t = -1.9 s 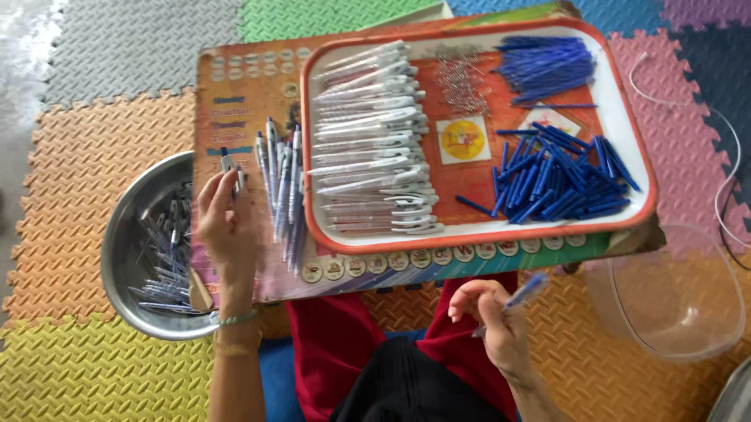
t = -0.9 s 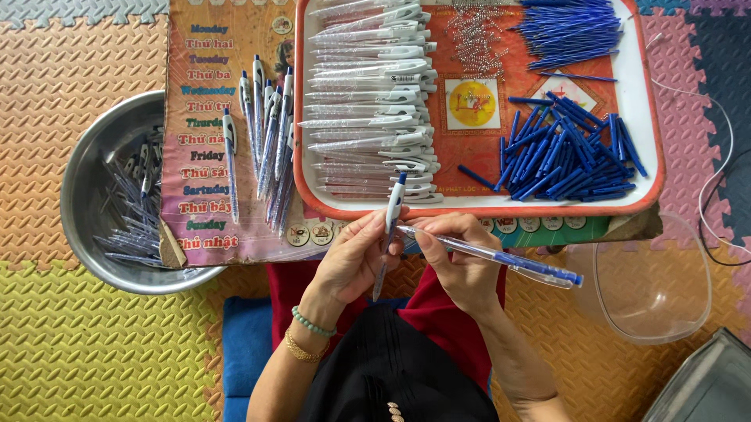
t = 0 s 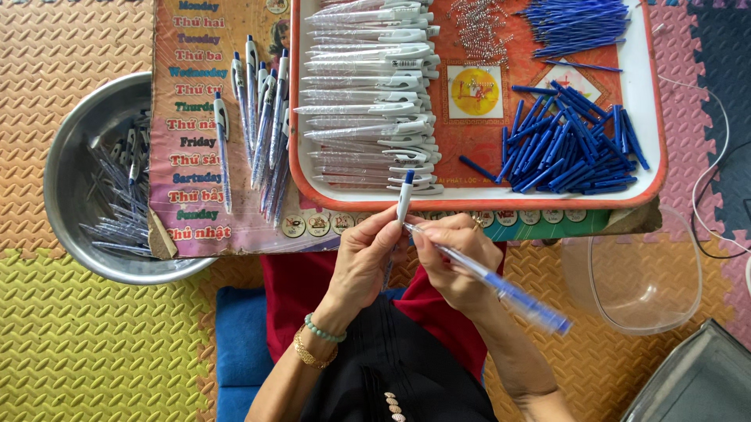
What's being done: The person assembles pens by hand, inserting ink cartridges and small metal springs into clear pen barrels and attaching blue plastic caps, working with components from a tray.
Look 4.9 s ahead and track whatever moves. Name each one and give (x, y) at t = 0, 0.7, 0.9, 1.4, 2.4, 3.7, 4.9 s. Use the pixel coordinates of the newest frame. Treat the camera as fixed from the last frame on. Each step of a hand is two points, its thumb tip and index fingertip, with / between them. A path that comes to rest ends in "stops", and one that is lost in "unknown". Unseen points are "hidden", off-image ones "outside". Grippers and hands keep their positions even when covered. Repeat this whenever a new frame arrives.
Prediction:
clear pen with blue grip: (487, 277) (506, 181) (502, 167) (545, 122) (570, 117) (475, 169) (624, 128)
clear pen barrel with white clip: (395, 234) (413, 252) (414, 252) (410, 266) (427, 265) (381, 190) (384, 200)
blue plastic plunger cap: (410, 177) (445, 204) (448, 205) (469, 191) (551, 159) hidden hidden
left hand: (397, 224)/(403, 206) (416, 234)/(436, 210) (416, 237)/(436, 211) (417, 246)/(438, 218) (438, 241)/(458, 221) (402, 194)/(419, 184) (412, 216)/(413, 190)
right hand: (413, 232)/(423, 232) (458, 196)/(439, 189) (461, 185)/(448, 190) (503, 147)/(489, 154) (555, 134)/(552, 135) (451, 171)/(430, 169) (575, 123)/(562, 139)

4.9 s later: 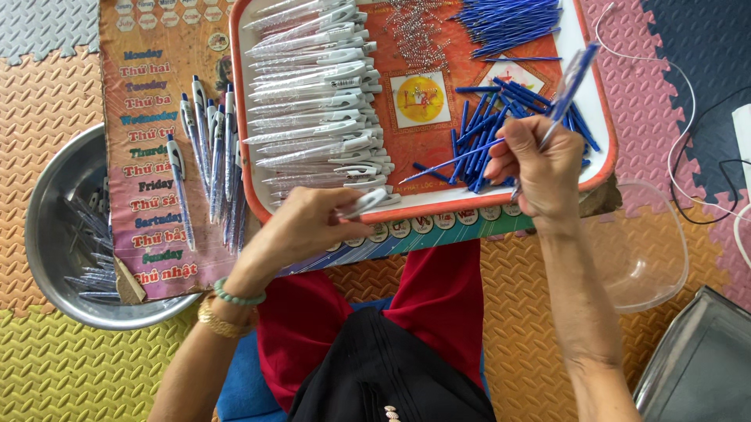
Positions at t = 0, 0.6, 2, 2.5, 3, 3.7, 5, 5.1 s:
clear pen with blue grip: (556, 117) (602, 71) (572, 151) (512, 200) (515, 198) (449, 236) (441, 298) (464, 262)
clear pen barrel with white clip: (334, 219) (383, 114) (225, 146) (305, 83) stops
clear pen barrel with white clip: (181, 191) (181, 191) (181, 191) (181, 191) (181, 194) (352, 248) (371, 254) (371, 255)
blue plastic plunger cap: (170, 137) (170, 137) (170, 137) (170, 137) (172, 139) (352, 189) (378, 191) (381, 191)
thin blue ink refill: (452, 161) (542, 89) hidden hidden hidden hidden hidden hidden
left hand: (368, 230)/(368, 204) (420, 112)/(397, 119) (241, 149)/(239, 131) (254, 123)/(255, 95) (189, 184)/(182, 183) (353, 247)/(364, 223) (378, 247)/(385, 222) (379, 249)/(387, 224)
right hand: (509, 119)/(503, 134) (555, 61)/(544, 83) (573, 139)/(515, 163) (525, 199)/(473, 207) (526, 195)/(477, 202) (388, 240)/(395, 234) (390, 259)/(393, 258) (400, 250)/(407, 249)

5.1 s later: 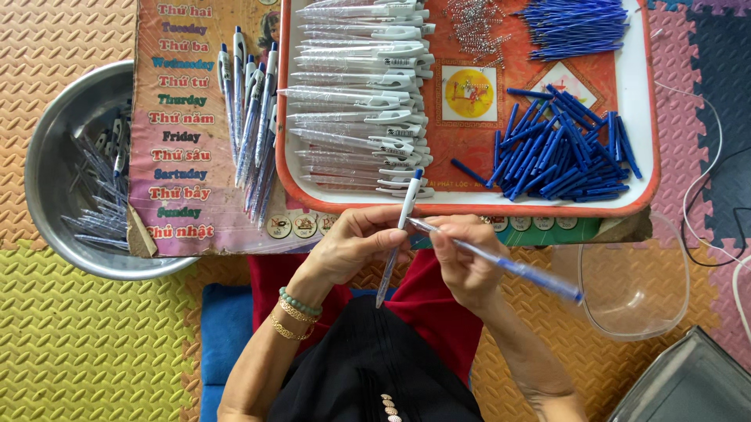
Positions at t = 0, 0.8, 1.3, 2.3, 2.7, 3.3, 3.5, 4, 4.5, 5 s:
clear pen with blue grip: (498, 260) (469, 288) (518, 180) (497, 144) (492, 173) (502, 167) (500, 166) (543, 143) (608, 119) (636, 110)
clear pen barrel with white clip: (398, 238) (405, 229) (406, 242) (399, 241) (387, 196) (393, 191) (388, 196) (375, 212) (379, 214) (370, 223)
blue plastic plunger cap: (418, 175) (419, 169) (445, 193) (485, 176) (481, 154) stops
thin blue ink refill: hidden hidden hidden hidden hidden hidden hidden (446, 168) (484, 150) (505, 144)
left hand: (406, 233)/(416, 209) (412, 228)/(419, 205) (412, 246)/(429, 215) (417, 229)/(437, 206) (423, 205)/(424, 192) (415, 193)/(416, 190) (409, 207)/(417, 186) (396, 210)/(418, 181) (400, 209)/(423, 187) (401, 237)/(416, 201)
right hand: (432, 237)/(439, 238) (418, 240)/(425, 239) (472, 195)/(452, 178) (486, 154)/(510, 132) (464, 172)/(435, 172) (459, 174)/(452, 167) (456, 173)/(454, 165) (481, 138)/(479, 128) (533, 114)/(531, 110) (560, 105)/(552, 105)

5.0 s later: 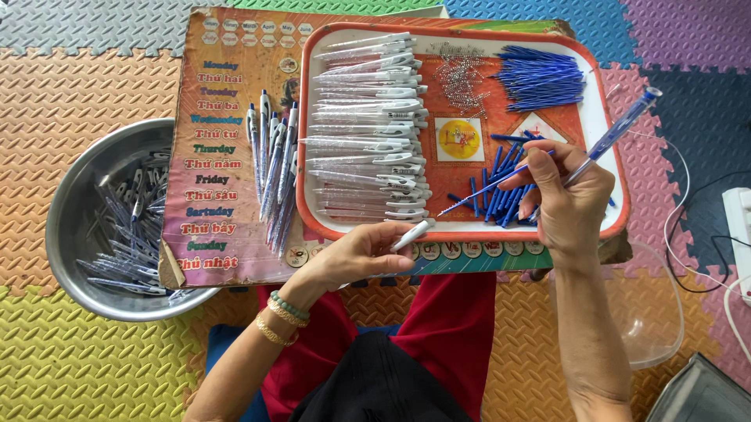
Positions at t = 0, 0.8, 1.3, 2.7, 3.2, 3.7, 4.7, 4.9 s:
clear pen with blue grip: (596, 152) (649, 127) (628, 102) (571, 200) (573, 215) (571, 228) (569, 244) (575, 246)
clear pen barrel with white clip: (383, 256) (431, 159) (445, 110) (351, 97) (363, 106) stops
thin blue ink refill: (495, 183) (579, 132) (549, 108) hidden hidden hidden hidden hidden
left hand: (411, 265)/(423, 234) (463, 153)/(435, 168) (448, 100)/(458, 112) (390, 106)/(400, 85) (362, 116)/(356, 72) (279, 161)/(265, 154) (260, 166)/(250, 173) (258, 165)/(253, 176)
right hand: (537, 150)/(531, 150) (601, 113)/(589, 125) (597, 94)/(584, 109) (541, 201)/(526, 198) (546, 211)/(530, 208) (547, 221)/(533, 214) (541, 240)/(526, 248) (547, 243)/(532, 244)

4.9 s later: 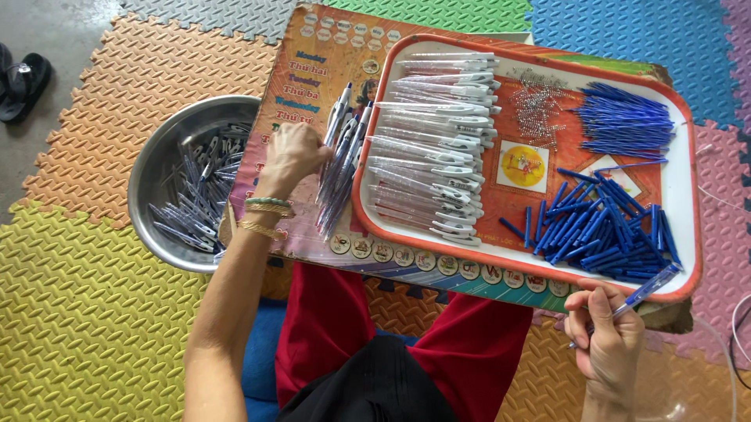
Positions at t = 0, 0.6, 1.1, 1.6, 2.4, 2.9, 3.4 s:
clear pen with blue grip: (628, 302) (587, 298) (563, 274) (549, 281) (491, 330) (571, 244) (579, 217)
clear pen with white clip and blue plunger: (330, 135) (420, 204) (443, 252) (447, 256) (449, 260) (455, 269) (456, 275)
left hand: (322, 153)/(315, 161) (411, 247)/(422, 196) (440, 269)/(458, 226) (457, 271)/(468, 235) (462, 269)/(466, 234) (455, 255)/(477, 248) (464, 261)/(488, 259)
right hand: (596, 292)/(579, 289) (577, 288)/(524, 287) (492, 251)/(503, 253) (480, 255)/(493, 258) (455, 269)/(463, 271) (519, 237)/(500, 221) (545, 218)/(522, 226)

